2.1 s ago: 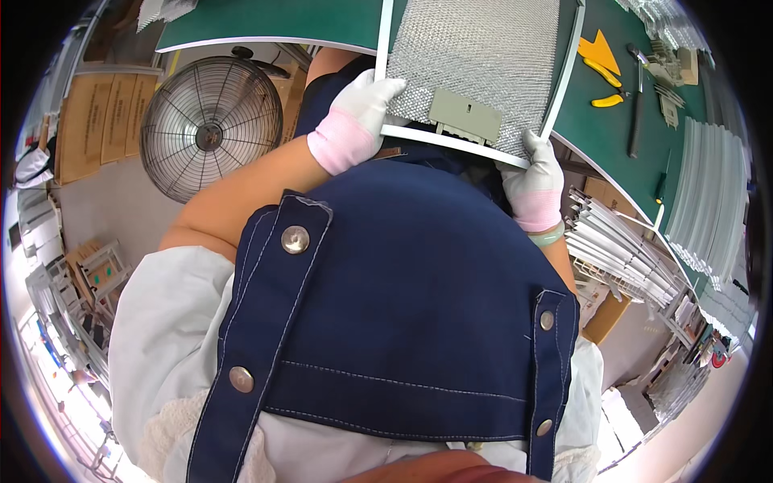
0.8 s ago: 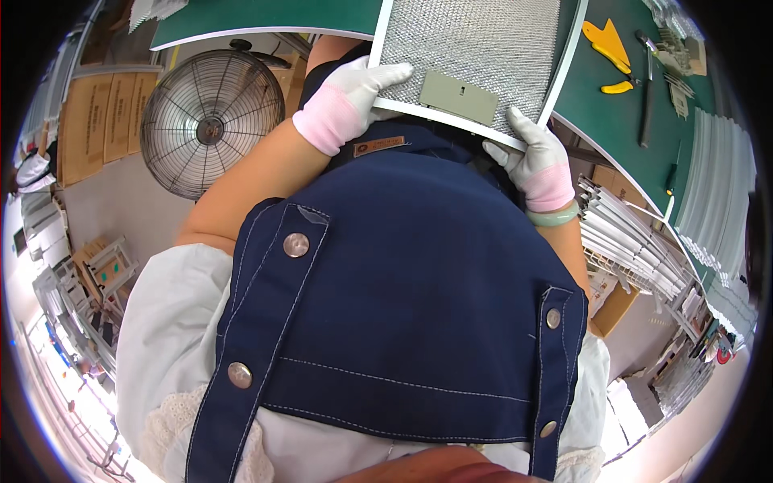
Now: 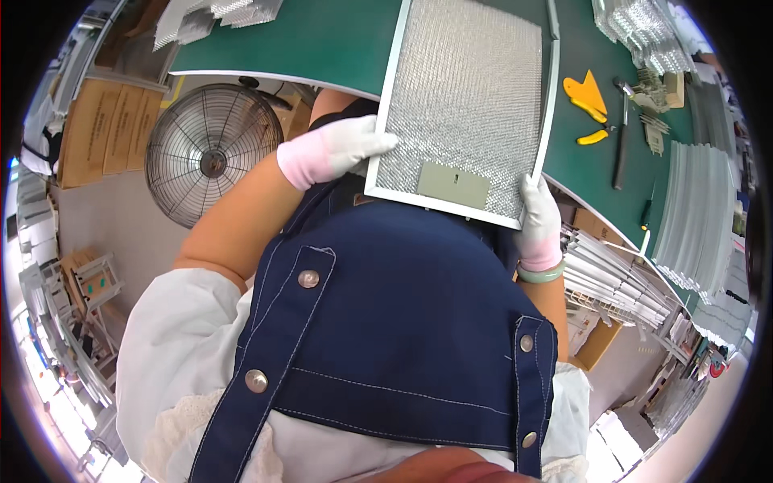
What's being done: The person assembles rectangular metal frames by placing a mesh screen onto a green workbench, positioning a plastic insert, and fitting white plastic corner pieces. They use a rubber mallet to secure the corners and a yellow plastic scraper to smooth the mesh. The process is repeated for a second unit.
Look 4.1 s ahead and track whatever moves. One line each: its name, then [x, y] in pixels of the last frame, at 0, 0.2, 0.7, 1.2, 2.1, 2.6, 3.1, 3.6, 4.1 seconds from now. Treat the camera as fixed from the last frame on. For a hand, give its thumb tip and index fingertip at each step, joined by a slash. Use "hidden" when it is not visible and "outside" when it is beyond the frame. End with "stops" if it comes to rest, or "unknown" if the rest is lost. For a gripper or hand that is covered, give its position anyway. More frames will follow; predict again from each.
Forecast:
metal mesh filter with frame and latch: [465, 109] [459, 103] [474, 81] [482, 56] [508, 167] [493, 200] [490, 194] [479, 195] [475, 186]
left hand: [399, 135]/[411, 132] [404, 84]/[406, 92] outside outside [381, 205]/[402, 180] [595, 184]/[594, 153] [570, 159]/[554, 114] [564, 146]/[541, 97] [551, 115]/[538, 82]
right hand: [520, 177]/[507, 164] [508, 190]/[498, 169] [516, 207]/[510, 169] [515, 215]/[513, 169] [628, 244]/[609, 213] [618, 180]/[638, 181] [617, 182]/[615, 187] [594, 168]/[610, 181] [579, 128]/[579, 129]

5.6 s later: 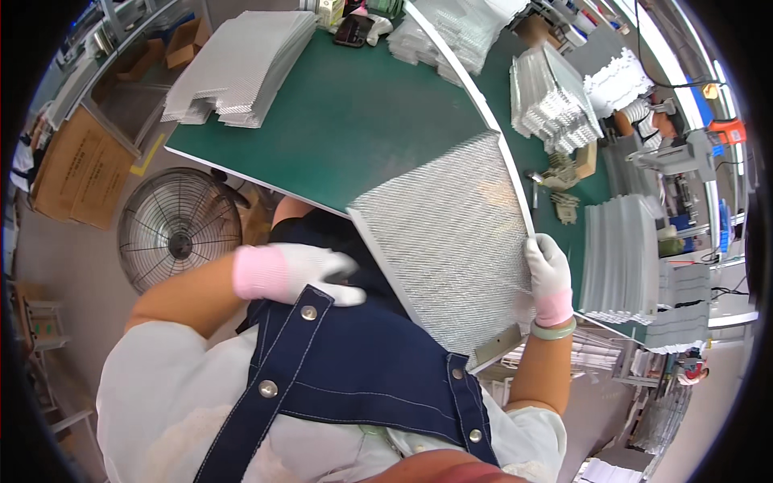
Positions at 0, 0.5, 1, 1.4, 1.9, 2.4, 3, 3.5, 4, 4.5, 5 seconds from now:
metal mesh filter with frame and latch: [453, 242] [514, 177] [422, 293] [512, 168] [498, 136] [494, 120] [496, 119] [496, 112] [486, 197] [490, 214] [487, 223]
left hand: [351, 295]/[341, 279] [446, 171]/[447, 150] [378, 235]/[394, 218] [393, 183]/[388, 171] [400, 171]/[411, 157] [499, 41]/[494, 43] [494, 46]/[490, 42] [498, 45]/[499, 48] [501, 134]/[508, 136] [492, 139]/[472, 95] [487, 165]/[483, 126]
right hand: [528, 237]/[521, 244] [476, 221]/[489, 193] [456, 233]/[450, 217] [458, 226]/[463, 209] [453, 223]/[450, 213] [572, 138]/[572, 124] [578, 124]/[612, 101] [572, 108]/[574, 73] [562, 201]/[568, 171] [552, 196]/[549, 177] [538, 207]/[539, 190]

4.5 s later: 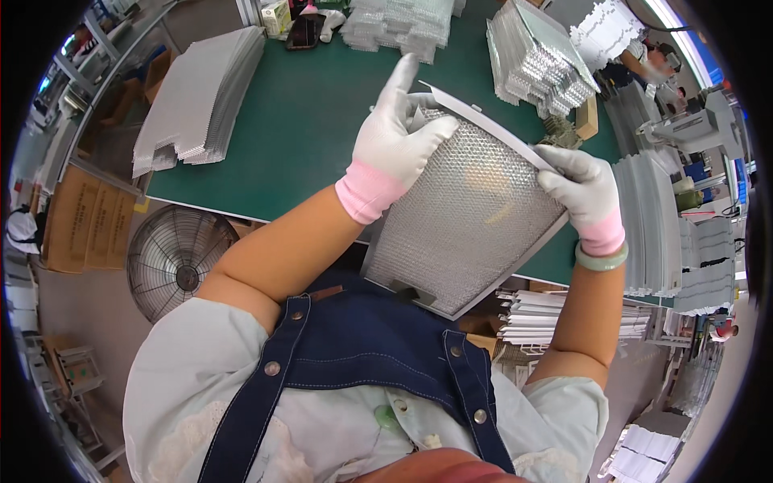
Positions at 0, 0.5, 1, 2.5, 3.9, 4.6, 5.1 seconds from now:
metal mesh filter with frame and latch: [465, 211] [466, 220] [468, 219] [452, 238] [390, 207] stops
yellow plastic scraper: [486, 178] [486, 178] [486, 178] [486, 178] [486, 178] [477, 128] [453, 109]
left hand: [449, 123]/[419, 75] [452, 154]/[438, 110] [450, 156]/[448, 111] [463, 171]/[462, 139] [363, 116]/[355, 101] [368, 129]/[360, 105] [367, 128]/[359, 105]
right hand: [539, 177]/[534, 152] [528, 189]/[527, 167] [540, 197]/[537, 169] [487, 173]/[494, 159] [488, 205]/[500, 220] [467, 133]/[483, 149] [461, 130]/[475, 137]

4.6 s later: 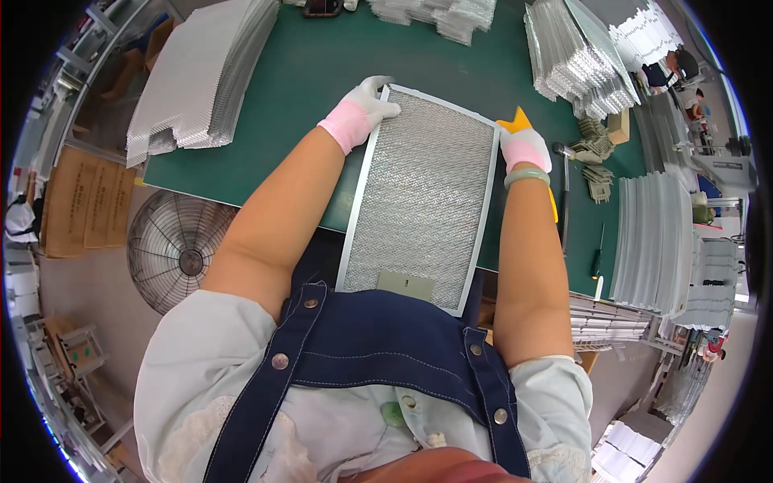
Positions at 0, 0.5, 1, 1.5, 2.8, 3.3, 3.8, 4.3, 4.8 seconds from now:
metal mesh filter with frame and latch: [420, 193] [420, 194] [422, 200] [417, 203] [415, 205] [427, 182] [483, 225] [691, 223] [484, 99]
yellow plastic scraper: [517, 122] [487, 95] [402, 119] [405, 100] [409, 144] [508, 182] [556, 231] stops
left hand: [398, 110]/[388, 82] [398, 109]/[388, 81] [406, 108]/[397, 82] [403, 107]/[393, 80] [389, 123]/[380, 90] [381, 82]/[365, 55] [495, 133]/[474, 121] [702, 215]/[702, 156] [527, 221]/[534, 181]
right hand: [502, 124]/[516, 142] [494, 118]/[508, 126] [450, 150]/[453, 130] [427, 120]/[442, 108] [433, 158]/[437, 162] [504, 188]/[524, 172] [524, 100]/[531, 117] [729, 211]/[707, 172] [538, 186]/[556, 164]

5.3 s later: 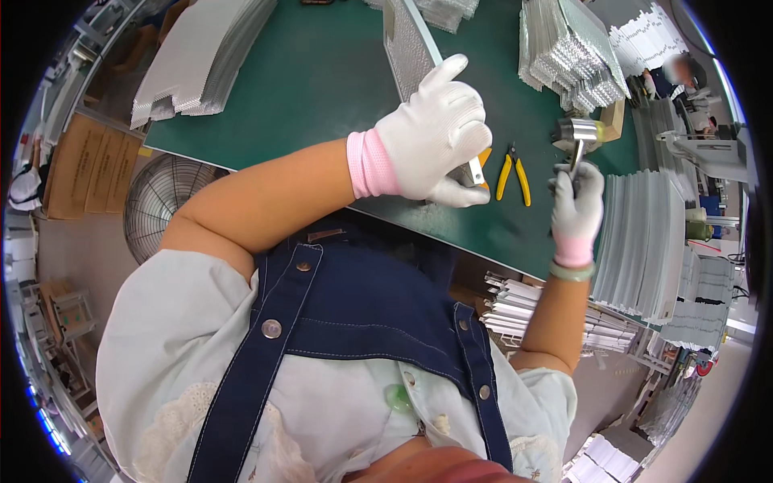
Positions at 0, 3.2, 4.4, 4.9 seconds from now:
metal mesh filter with frame and latch: [420, 72] [434, 83] [435, 79] [367, 169]
small mallet with black handle: [574, 167] [547, 214] stops
power screwdriver with gray screw feeder: [715, 155] [649, 125] [642, 118] [661, 188]
left hand: [472, 192]/[471, 147] [512, 181]/[513, 148] [519, 181]/[509, 147] [441, 219]/[456, 185]

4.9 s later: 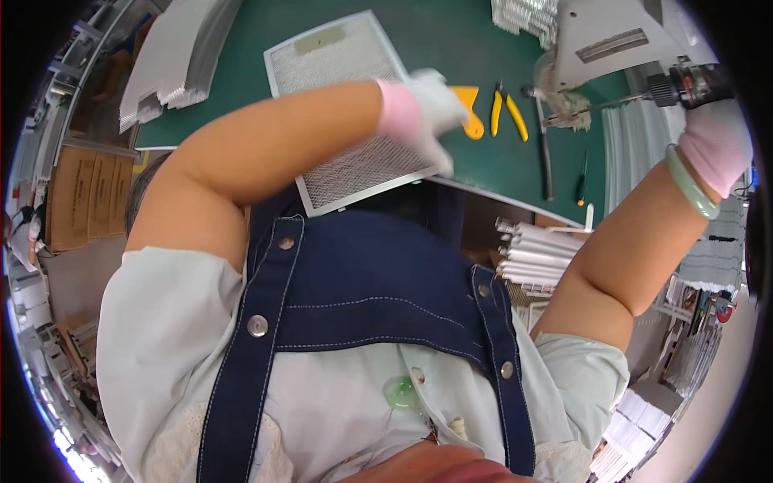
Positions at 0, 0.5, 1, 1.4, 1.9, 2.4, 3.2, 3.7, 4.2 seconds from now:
metal mesh filter with frame and latch: [356, 121] [400, 81] [495, 214] [498, 209] [503, 205] [500, 181] [493, 187] [496, 187] [295, 10]
power screwdriver with gray screw feeder: [634, 59] [650, 94] [564, 81] [561, 78] [570, 76] [620, 59] [579, 63] [561, 49] hidden
left hand: [439, 158]/[448, 125] outside [427, 193]/[432, 179] [439, 196]/[443, 183] [448, 187]/[449, 171] [463, 147]/[468, 128] [486, 157]/[487, 139] [483, 150]/[481, 132] [120, 110]/[140, 97]

